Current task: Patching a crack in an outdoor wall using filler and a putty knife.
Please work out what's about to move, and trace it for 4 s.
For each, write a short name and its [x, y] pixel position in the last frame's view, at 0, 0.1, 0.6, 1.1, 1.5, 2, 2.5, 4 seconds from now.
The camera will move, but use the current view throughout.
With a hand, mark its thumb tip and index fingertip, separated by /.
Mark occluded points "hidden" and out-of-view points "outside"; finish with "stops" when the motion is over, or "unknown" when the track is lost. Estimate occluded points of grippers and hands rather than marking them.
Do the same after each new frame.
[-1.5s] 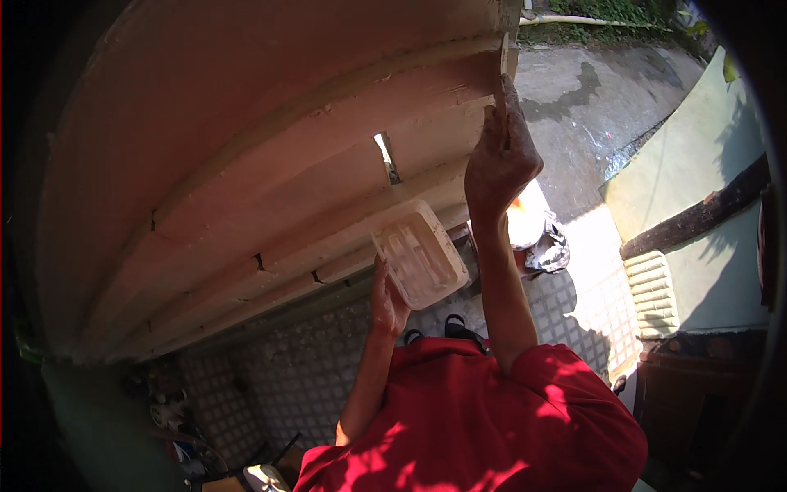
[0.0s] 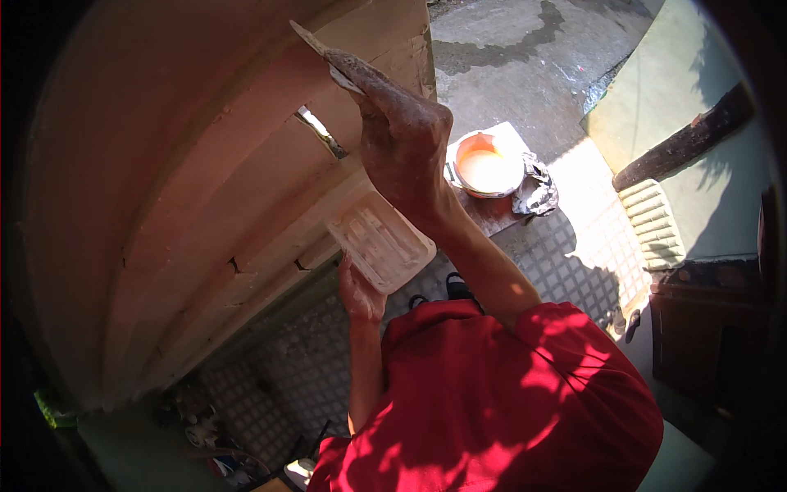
putty knife: [326, 54] [393, 25] [409, 22] [406, 25] [300, 112] [304, 82] [370, 34] [448, 67]
rectangular plastic filler tub: [380, 241] [382, 235] [382, 236] [382, 235] [375, 246] [372, 238] [378, 177] [361, 226]
left hand: [346, 254]/[358, 232] [347, 254]/[360, 231] [346, 258]/[357, 235] [345, 256]/[356, 235] [344, 259]/[353, 237] [341, 245]/[351, 223] [343, 187]/[356, 163] [328, 251]/[337, 228]
right hand: [377, 91]/[353, 57] [414, 62]/[400, 27] [433, 57]/[422, 25] [420, 62]/[410, 32] [354, 135]/[332, 110] [341, 135]/[301, 103] [380, 90]/[361, 54] [449, 102]/[456, 82]

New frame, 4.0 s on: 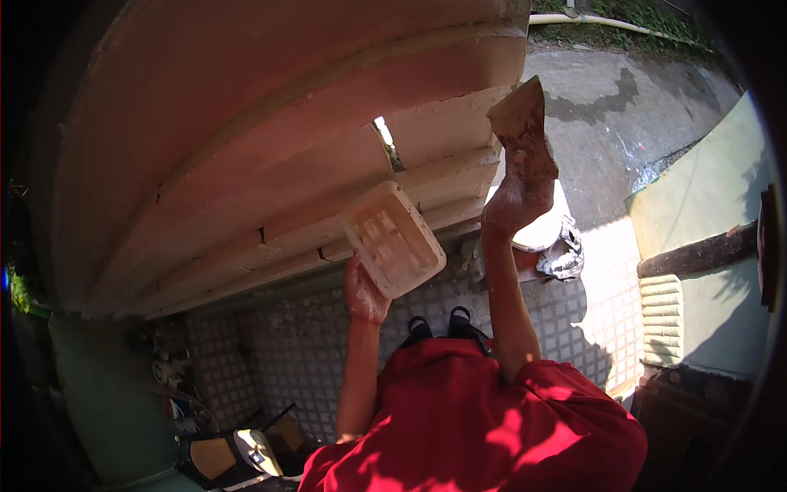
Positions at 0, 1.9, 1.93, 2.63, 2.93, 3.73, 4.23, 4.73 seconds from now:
putty knife: [521, 121] [246, 172] [243, 179] [386, 122] [368, 99] [333, 134] [507, 64] [389, 91]
rectangular plastic filler tub: [393, 240] [331, 294] [331, 292] [326, 281] [331, 280] [340, 273] [346, 270] [338, 269]
left hand: [355, 254]/[370, 234] [303, 297]/[317, 278] [302, 298]/[315, 279] [295, 292]/[309, 274] [298, 291]/[312, 272] [305, 284]/[323, 265] [311, 279]/[328, 260] [304, 281]/[319, 262]
right hand: [512, 154]/[525, 137] [277, 204]/[250, 177] [281, 210]/[255, 184] [408, 165]/[397, 123] [383, 149]/[376, 114] [356, 194]/[329, 154] [511, 111]/[512, 81] [416, 154]/[406, 118]

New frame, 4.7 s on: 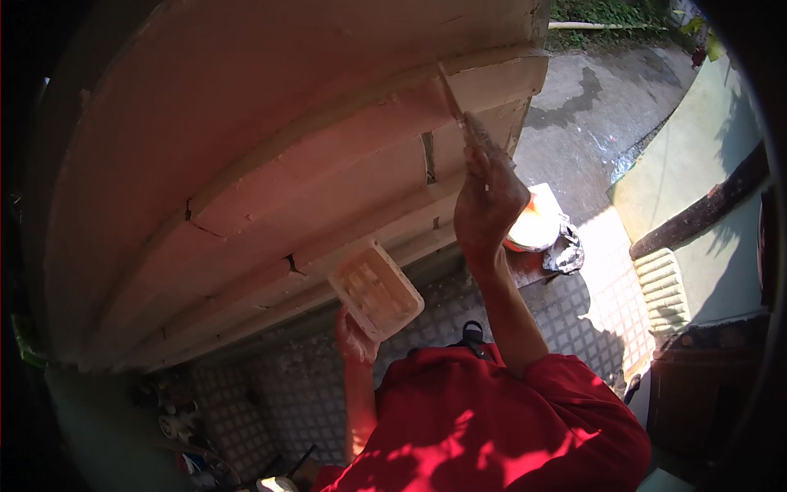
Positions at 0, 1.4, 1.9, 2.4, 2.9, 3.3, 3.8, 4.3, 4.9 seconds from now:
putty knife: [454, 102] [476, 120] [491, 98] [548, 81] [301, 192] [368, 136] [366, 162] [309, 187] [284, 194]
rectangular plastic filler tub: [375, 289] [349, 310] [361, 302] [362, 300] [353, 308] [351, 313] [340, 329] stops
left hand: [343, 306]/[352, 286] [320, 328]/[330, 307] [330, 318]/[341, 297] [331, 317]/[340, 297] [329, 319]/[338, 299] [319, 330]/[331, 311] [311, 346]/[323, 327] [307, 351]/[320, 332] [314, 353]/[322, 332]
right hand: [478, 157]/[472, 125] [493, 159]/[500, 139] [506, 139]/[501, 104] [559, 114]/[559, 81] [336, 241]/[303, 209] [374, 186]/[370, 156] [386, 200]/[380, 167] [338, 223]/[325, 197] [324, 234]/[307, 213]

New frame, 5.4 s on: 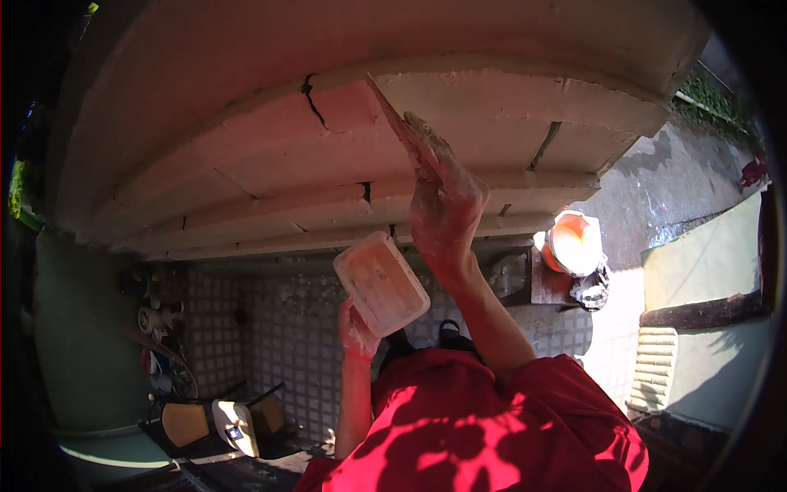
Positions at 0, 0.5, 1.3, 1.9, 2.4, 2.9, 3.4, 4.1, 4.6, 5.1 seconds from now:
putty knife: [395, 121] [474, 146] [367, 120] [479, 113] [478, 115] [399, 114] [359, 124] [467, 108] [463, 106] [506, 96]
rectangular plastic filler tub: [381, 283] [365, 278] [346, 278] [344, 277] [347, 274] [350, 272] stops
left hand: [348, 298]/[360, 279] [329, 286]/[346, 271] [309, 282]/[330, 268] [306, 281]/[326, 266] [310, 280]/[328, 265] [313, 278]/[332, 264] [311, 278]/[330, 264] [309, 276]/[329, 262] stops
right hand: [421, 167]/[415, 132] [472, 188]/[483, 161] [375, 169]/[377, 135] [477, 152]/[483, 120] [478, 159]/[486, 126] [416, 172]/[412, 136] [380, 176]/[373, 142] [460, 142]/[471, 108] [464, 143]/[467, 106] [497, 131]/[512, 100]

